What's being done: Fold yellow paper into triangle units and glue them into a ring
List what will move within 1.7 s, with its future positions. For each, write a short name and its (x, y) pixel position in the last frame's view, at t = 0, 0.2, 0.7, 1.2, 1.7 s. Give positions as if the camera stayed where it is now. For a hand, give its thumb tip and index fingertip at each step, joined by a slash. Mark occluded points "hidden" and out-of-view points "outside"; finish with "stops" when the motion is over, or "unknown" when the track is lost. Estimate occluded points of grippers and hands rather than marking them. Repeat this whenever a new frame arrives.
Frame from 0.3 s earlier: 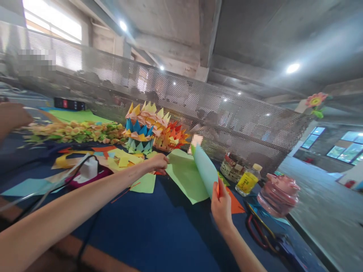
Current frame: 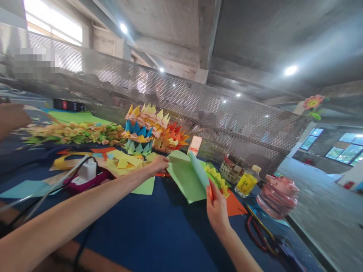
orange paper sheet: (231, 202) (219, 202) (217, 202) (214, 202) (214, 202)
light blue paper sheet: (200, 171) (173, 165) (172, 169) (172, 173) (172, 172)
bright green paper sheet: (205, 168) (194, 171) (192, 172) (191, 169) (191, 168)
pale green paper sheet: (184, 176) (180, 188) stops
left hand: (173, 161)/(172, 161) (171, 160)/(170, 160) (178, 177)/(179, 173) stops
right hand: (208, 189)/(206, 176) (198, 199)/(193, 182) (191, 198)/(190, 186) (200, 207)/(193, 185) (201, 211)/(189, 188)

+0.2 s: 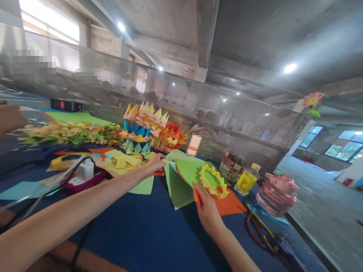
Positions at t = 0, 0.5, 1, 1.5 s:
left hand: (170, 159)/(169, 159) (178, 176)/(178, 172) stops
right hand: (198, 198)/(192, 181) (190, 197)/(189, 185) (200, 206)/(192, 184) (200, 210)/(188, 188)

